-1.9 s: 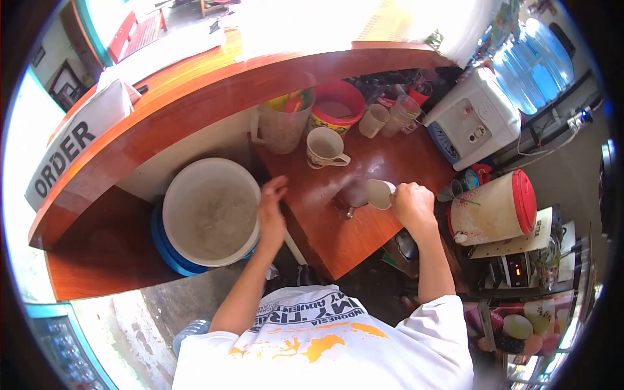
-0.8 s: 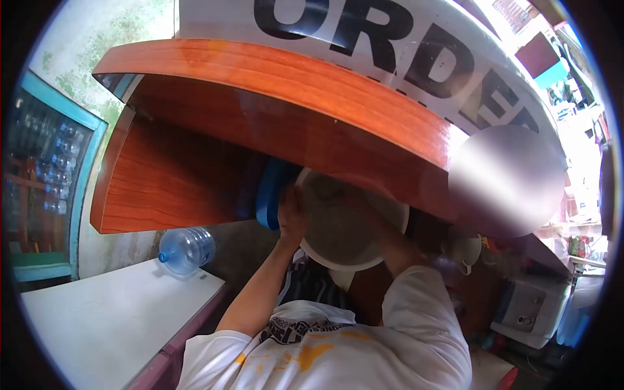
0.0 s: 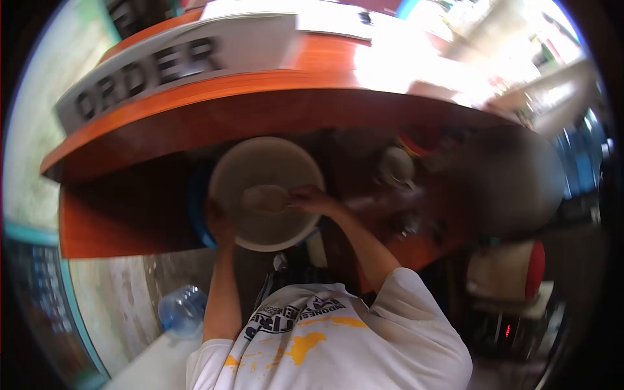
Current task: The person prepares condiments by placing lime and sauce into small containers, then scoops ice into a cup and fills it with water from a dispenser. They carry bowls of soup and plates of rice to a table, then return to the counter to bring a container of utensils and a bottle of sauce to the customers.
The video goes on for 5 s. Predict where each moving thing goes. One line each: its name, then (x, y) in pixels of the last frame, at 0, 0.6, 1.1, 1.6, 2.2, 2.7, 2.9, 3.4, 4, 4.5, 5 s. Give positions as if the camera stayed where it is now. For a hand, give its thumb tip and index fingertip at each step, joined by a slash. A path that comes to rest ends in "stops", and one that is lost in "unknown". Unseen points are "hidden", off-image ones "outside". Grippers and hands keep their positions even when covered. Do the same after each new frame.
white plastic ice scoop: (266, 199) (436, 232) (441, 236) (454, 241) hidden hidden hidden hidden hidden hidden hidden
clear glass mug: (406, 224) (412, 221) (418, 222) (421, 223) (421, 223) (440, 224) (479, 221) (507, 207) (507, 201) stops
left hand: (214, 205)/(210, 200) (405, 219)/(419, 205) (414, 224)/(420, 215) (406, 225)/(406, 220) (394, 248)/(396, 237) (427, 232)/(421, 237) (468, 225)/(461, 231) (501, 209)/(496, 214) (504, 202)/(499, 204) stops
right hand: (291, 202)/(291, 204) (449, 244)/(448, 247) (451, 244)/(453, 250) (465, 251)/(466, 256) (330, 251)/(336, 226) (440, 298)/(442, 282) (470, 291)/(472, 279) (488, 289)/(489, 280) (493, 280)/(494, 272) stops

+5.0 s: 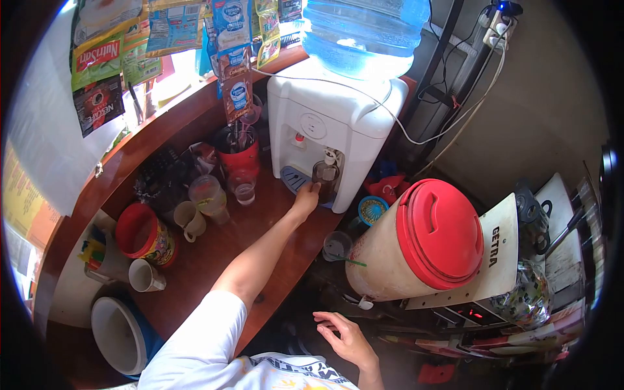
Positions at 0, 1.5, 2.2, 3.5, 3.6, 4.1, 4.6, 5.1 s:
clear glass mug: (325, 175) (175, 316) (173, 317) hidden hidden hidden hidden hidden
left hand: (319, 182)/(320, 187) (172, 333)/(176, 335) (168, 337)/(174, 337) outside outside outside outside outside
right hand: (321, 328)/(318, 315) (77, 291)/(74, 287) (134, 319)/(135, 316) outside outside outside outside outside

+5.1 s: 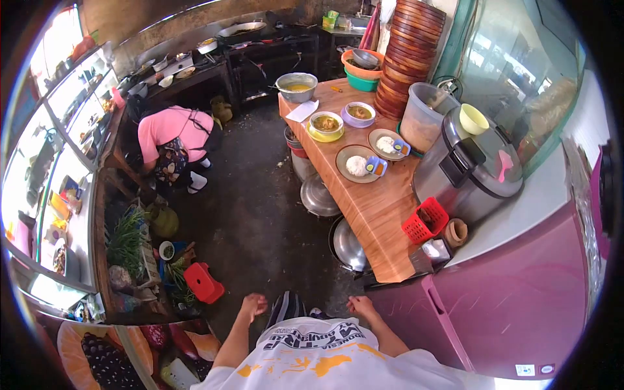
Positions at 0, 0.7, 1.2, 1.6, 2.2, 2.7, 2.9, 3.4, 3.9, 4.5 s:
soup bowl on yellow saucer: (325, 125) (326, 125) (324, 128) (317, 135) (323, 151) (337, 193) (348, 235) (401, 353) outside (511, 372)
plate of rice with blue condiment dish: (358, 164) (358, 165) (358, 165) (357, 166) (361, 185) (357, 253) (354, 305) outside outside (489, 387)
left hand: (259, 294)/(263, 295) (311, 134)/(309, 139) (312, 134)/(311, 134) (305, 139)/(308, 139) (309, 149)/(312, 150) (322, 183)/(326, 184) (336, 223)/(341, 225) (403, 338)/(405, 342) (471, 380)/(469, 383) (515, 366)/(515, 367)
right hand: (350, 298)/(347, 306) (359, 186)/(363, 188) (358, 177)/(365, 179) (357, 179)/(363, 178) (358, 202)/(365, 201) (345, 275)/(355, 273) (336, 325)/(345, 323) outside outside outside

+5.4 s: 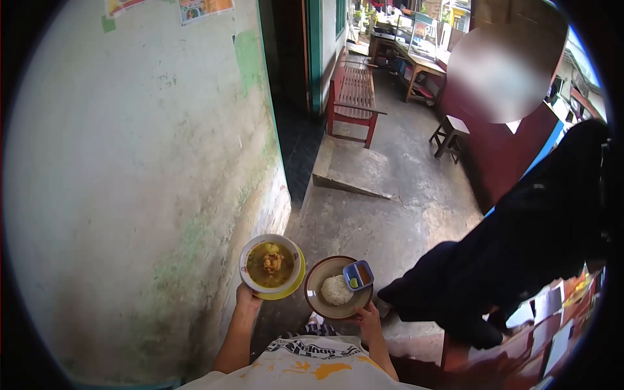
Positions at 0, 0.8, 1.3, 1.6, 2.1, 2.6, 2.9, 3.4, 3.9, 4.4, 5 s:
soup bowl on yellow saucer: (271, 265) (314, 67) (283, 58) (257, 68) (209, 68) (168, 83) (152, 88) (140, 88) (138, 85) (141, 84) (144, 83)
plate of rice with blue condiment dish: (338, 288) (352, 105) (315, 73) (284, 72) (236, 73) (188, 82) (171, 85) (158, 83) stops
left hand: (249, 273)/(256, 268) (299, 106)/(297, 104) (277, 87)/(275, 86) (256, 96)/(255, 95) (208, 94)/(210, 93) (167, 101)/(169, 103) (151, 104)/(152, 105) (140, 102)/(141, 103) (138, 98)/(140, 98) (142, 97)/(143, 97) (145, 94)/(147, 95)
right hand: (356, 309)/(358, 298) (366, 119)/(365, 116) (329, 76)/(326, 77) (296, 73)/(293, 73) (246, 71)/(244, 72) (196, 78)/(195, 80) (178, 82)/(178, 83) (164, 82)/(165, 82) (157, 80)/(159, 80) stops

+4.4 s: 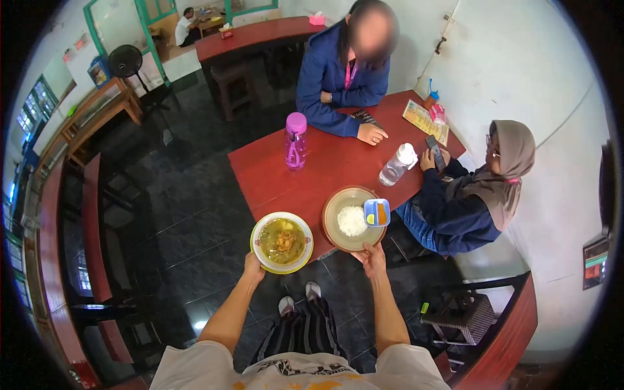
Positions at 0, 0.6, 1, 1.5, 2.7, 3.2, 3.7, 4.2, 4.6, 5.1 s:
soup bowl on yellow saucer: (282, 242) (299, 214) (304, 211) (308, 206) (302, 203) stops
plate of rice with blue condiment dish: (354, 219) (348, 165) (347, 158) (355, 165) stops
left hand: (261, 247)/(266, 244) (277, 218)/(283, 218) (281, 214)/(287, 216) (285, 216)/(290, 214) unknown
right hand: (365, 244)/(369, 232) (360, 194)/(361, 188) (360, 190)/(359, 188) (330, 209)/(331, 202) unknown

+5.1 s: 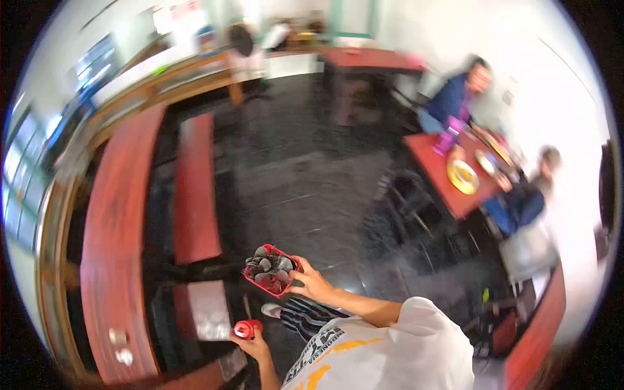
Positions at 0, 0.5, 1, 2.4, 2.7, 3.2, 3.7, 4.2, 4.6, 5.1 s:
red utensil holder with cutlery: (271, 271) (458, 224) (477, 195) (473, 182) (473, 182) hidden hidden hidden hidden hidden
red sauce bottle: (247, 330) (417, 217) (460, 173) (454, 168) hidden hidden hidden hidden hidden hidden
left hand: (254, 326)/(234, 326) (427, 222)/(418, 206) (465, 178)/(462, 165) (417, 261)/(411, 260) (465, 327)/(461, 328) outside unknown
right hand: (288, 290)/(289, 276) (464, 234)/(471, 229) (480, 196)/(485, 196) (465, 341)/(460, 342) outside outside unknown

